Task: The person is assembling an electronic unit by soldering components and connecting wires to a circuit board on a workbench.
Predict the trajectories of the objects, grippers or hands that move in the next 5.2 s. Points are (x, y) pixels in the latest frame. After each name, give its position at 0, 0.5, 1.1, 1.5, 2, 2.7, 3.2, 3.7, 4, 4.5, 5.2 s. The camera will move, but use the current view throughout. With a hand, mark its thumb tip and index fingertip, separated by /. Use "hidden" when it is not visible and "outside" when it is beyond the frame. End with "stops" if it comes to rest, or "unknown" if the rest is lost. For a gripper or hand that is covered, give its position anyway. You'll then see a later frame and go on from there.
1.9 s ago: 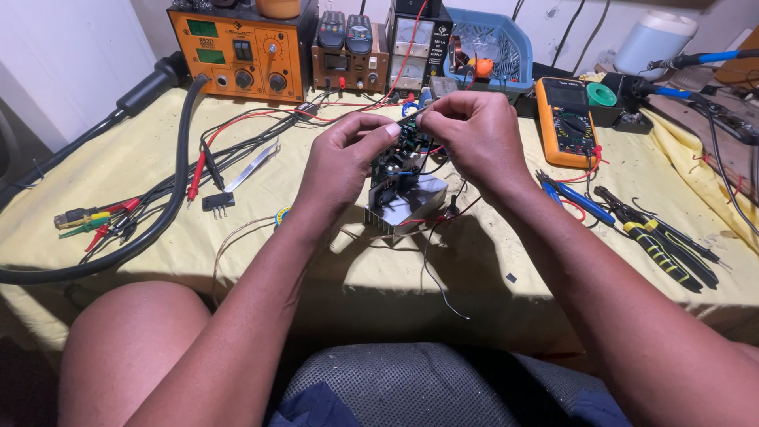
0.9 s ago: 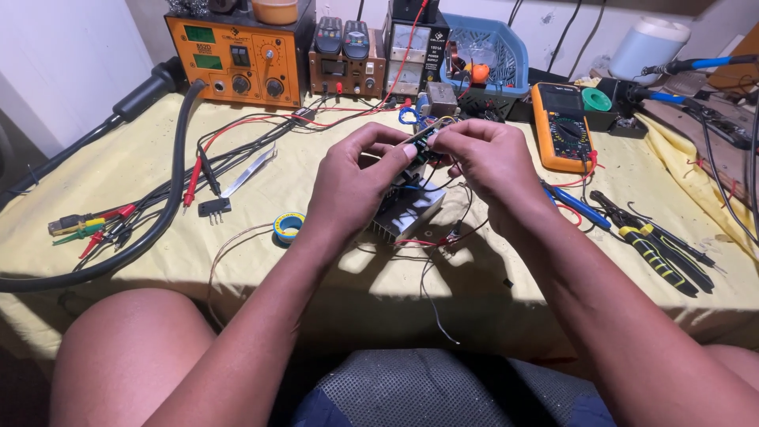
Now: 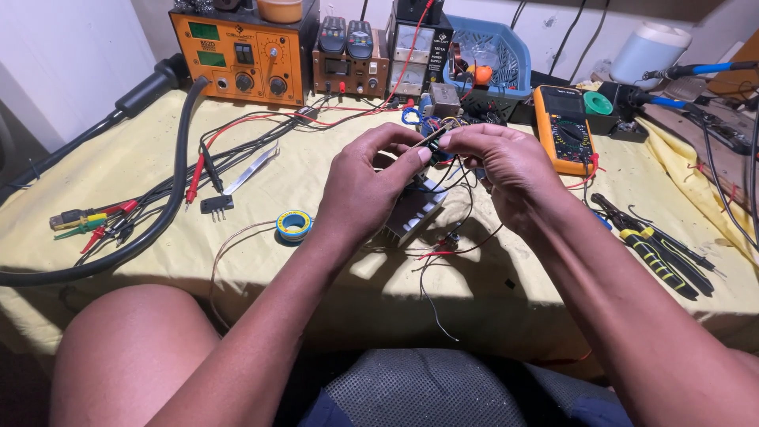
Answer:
thin black wire: (428, 300) (428, 300) (428, 300) (428, 300) (428, 300) (428, 300) (428, 300) (428, 300) (428, 300) (447, 307) (477, 160)
thin red wire: (493, 234) (491, 237) (490, 234) (496, 228) (512, 202) (512, 202) (512, 202) (512, 202) (512, 202) (490, 229) (490, 229)
right hand: (435, 142)/(442, 135) (436, 142)/(443, 134) (431, 140)/(439, 133) (443, 129)/(442, 117) (475, 299)/(444, 278) (445, 316)/(418, 323) (464, 299)/(427, 288) (457, 256)/(440, 245) (467, 267)/(446, 259) (454, 314)/(428, 303) (461, 172)/(459, 160)

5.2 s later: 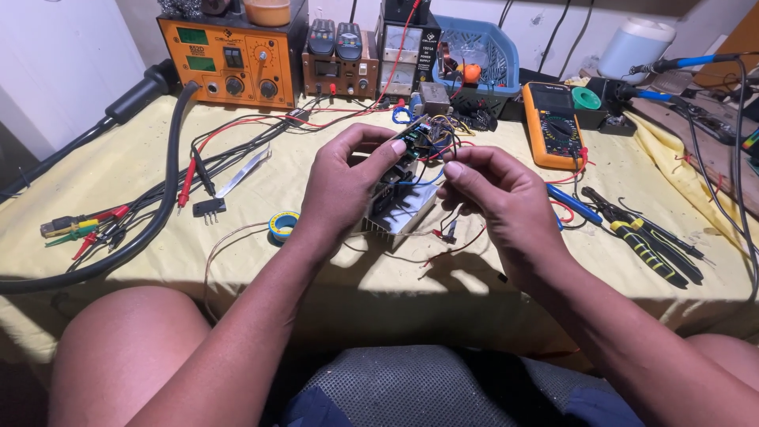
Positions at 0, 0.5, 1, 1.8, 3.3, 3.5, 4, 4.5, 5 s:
thin black wire: (453, 152) (431, 130) (419, 122) (418, 125) (414, 130) stops
left hand: (404, 145)/(401, 137) (398, 140)/(396, 132) (391, 137)/(389, 129) stops
right hand: (447, 168)/(445, 157) (433, 138)/(435, 132) (425, 129)/(425, 120) (426, 125)/(421, 117) (422, 130)/(419, 123) (426, 130)/(421, 129) (428, 132)/(421, 137) (421, 131)/(416, 128) (417, 133)/(412, 124)

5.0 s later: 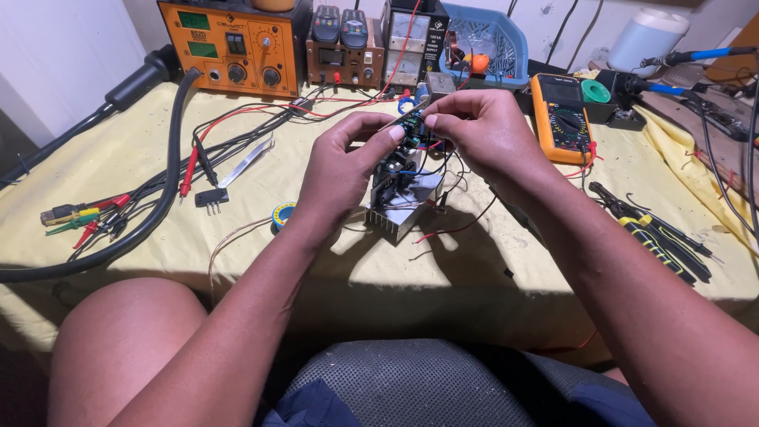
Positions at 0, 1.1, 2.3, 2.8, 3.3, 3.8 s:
circuit board with heatsink: (401, 172) (410, 175) (422, 146) stops
thin black wire: (425, 120) (432, 123) (476, 148) (476, 169) (487, 181) (483, 175)
left hand: (403, 131)/(399, 120) (413, 136)/(413, 123) (471, 143)/(472, 140) (469, 168)/(474, 170) (477, 181)/(481, 183) (470, 174)/(475, 179)
right hand: (426, 124)/(420, 115) (440, 126)/(433, 130) (467, 157)/(464, 149) (478, 168)/(476, 165) (490, 180)/(482, 177) (498, 180)/(487, 180)

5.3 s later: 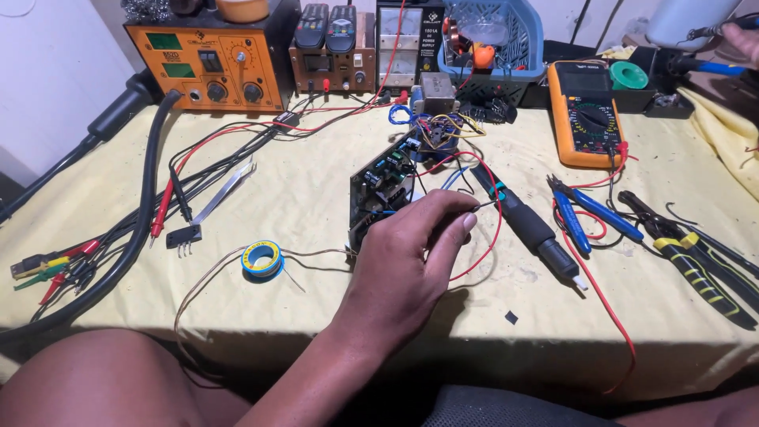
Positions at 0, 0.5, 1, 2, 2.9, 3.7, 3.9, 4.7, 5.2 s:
thin black wire: (479, 208) (487, 218) (490, 251) (476, 254) (475, 252) (475, 253) (475, 254) (475, 250) (471, 249)
left hand: (470, 219)/(475, 212) (474, 225)/(478, 234) (477, 259)/(481, 261) (464, 256)/(468, 266) (460, 253)/(464, 265) (460, 253)/(466, 264) (461, 254)/(465, 265) (461, 251)/(460, 269) (460, 248)/(455, 275)

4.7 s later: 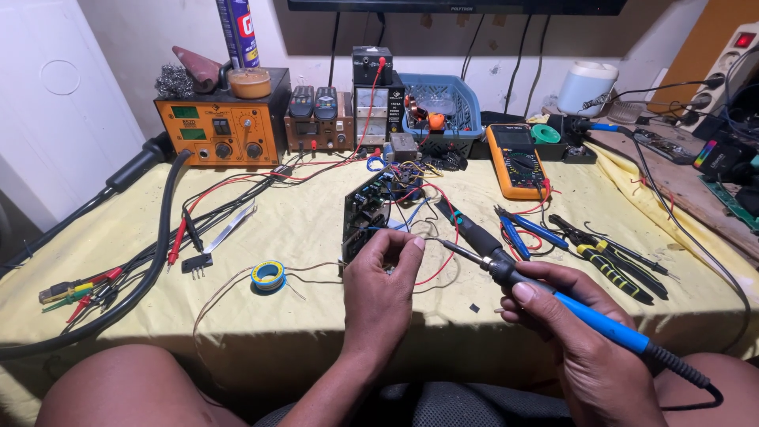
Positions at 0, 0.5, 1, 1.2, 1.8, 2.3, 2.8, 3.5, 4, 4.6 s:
blue-handled soldering iron: (554, 297) (551, 297) (548, 294) (543, 294) (544, 295) (545, 295) (545, 295) (553, 289) (587, 263) (638, 226)
left hand: (418, 239)/(420, 254) (418, 238)/(417, 259) (415, 237)/(410, 266) (415, 238)/(410, 266) (417, 237)/(414, 264) (416, 240)/(413, 263) (418, 242)/(417, 258) (410, 233)/(410, 264) (408, 230)/(418, 254) (417, 236)/(422, 248)
right hand: (520, 290)/(519, 264) (520, 290)/(516, 267) (517, 290)/(516, 263) (513, 290)/(513, 264) (513, 291)/(513, 266) (515, 289)/(515, 263) (515, 290)/(516, 266) (525, 282)/(524, 257) (557, 254)/(554, 223) (609, 199)/(617, 198)

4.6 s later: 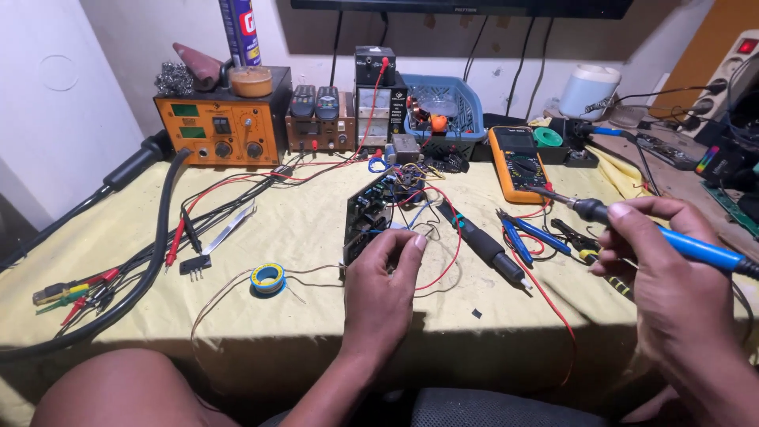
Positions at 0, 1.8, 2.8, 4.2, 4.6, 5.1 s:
blue-handled soldering iron: (650, 232) (608, 95) (589, 111) stops
thin black wire: (427, 234) (406, 216) (413, 193) (383, 176) stops
left hand: (419, 237)/(424, 250) (420, 247)/(422, 253) (325, 197)/(326, 193) (354, 183)/(357, 183) stops
right hand: (616, 203)/(623, 202) (588, 89)/(582, 93) (415, 198)/(416, 198) (384, 179)/(379, 167) (376, 178)/(392, 166) (377, 178)/(393, 168)

